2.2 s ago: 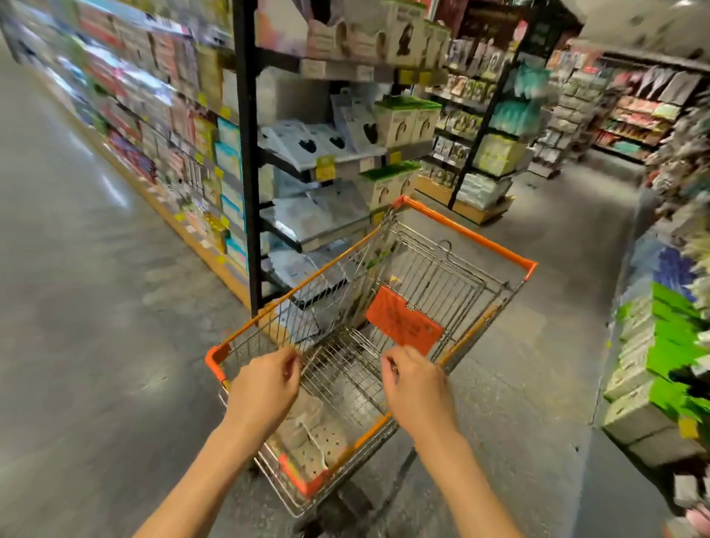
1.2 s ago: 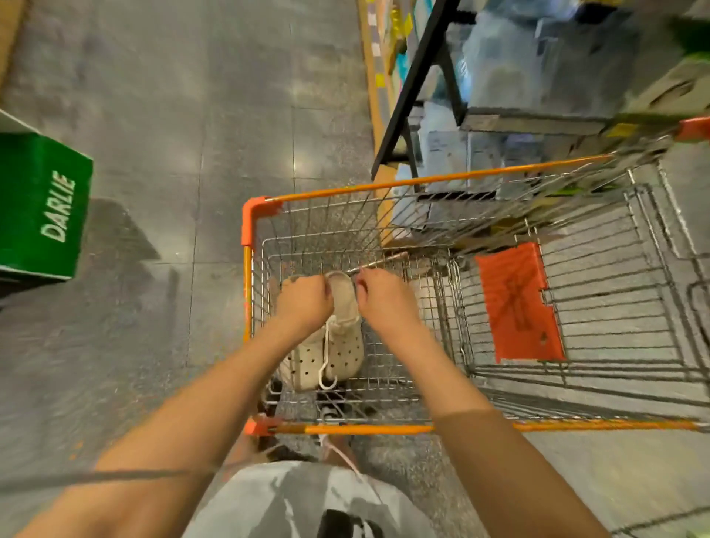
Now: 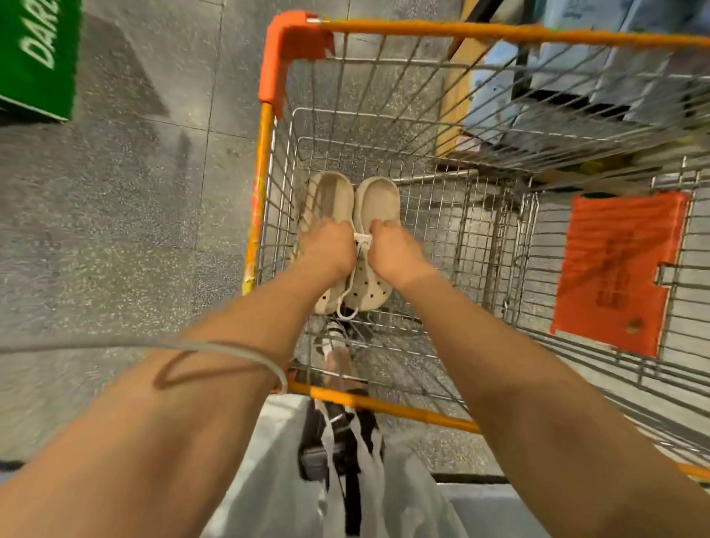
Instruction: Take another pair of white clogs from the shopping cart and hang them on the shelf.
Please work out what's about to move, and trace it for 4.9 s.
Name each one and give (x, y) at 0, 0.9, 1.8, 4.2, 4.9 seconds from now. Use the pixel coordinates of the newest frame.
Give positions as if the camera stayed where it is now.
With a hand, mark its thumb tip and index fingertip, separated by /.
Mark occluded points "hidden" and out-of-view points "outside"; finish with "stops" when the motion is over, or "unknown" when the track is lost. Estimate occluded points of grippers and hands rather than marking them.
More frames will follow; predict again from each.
pair of white perforated clogs on a hanger: (353, 242) (360, 242) (506, 175) hidden hidden
left hand: (347, 241)/(340, 234) (343, 252)/(340, 235) (588, 25)/(583, 30) unknown
right hand: (382, 243)/(376, 231) (357, 247)/(353, 226) (626, 15)/(670, 54) unknown

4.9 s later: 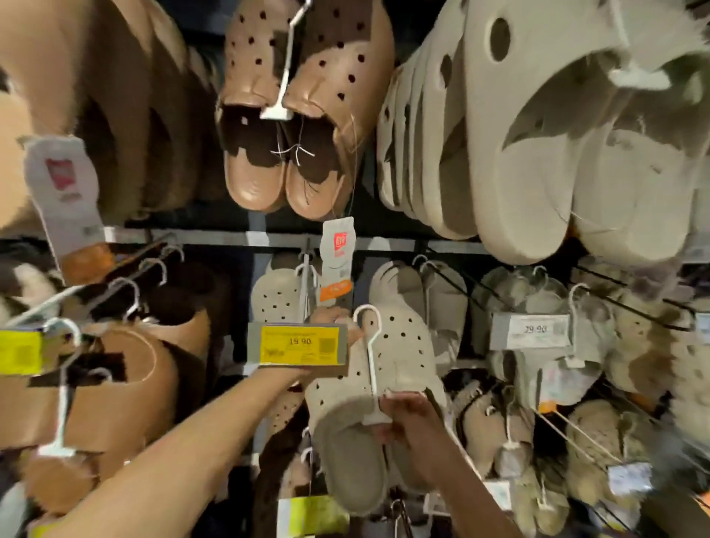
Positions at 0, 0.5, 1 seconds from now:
pair of white perforated clogs on a hanger: (375, 402) (351, 391) (330, 359)
right hand: (378, 404)/(375, 410) (355, 403)/(351, 401) (322, 380)/(311, 366)

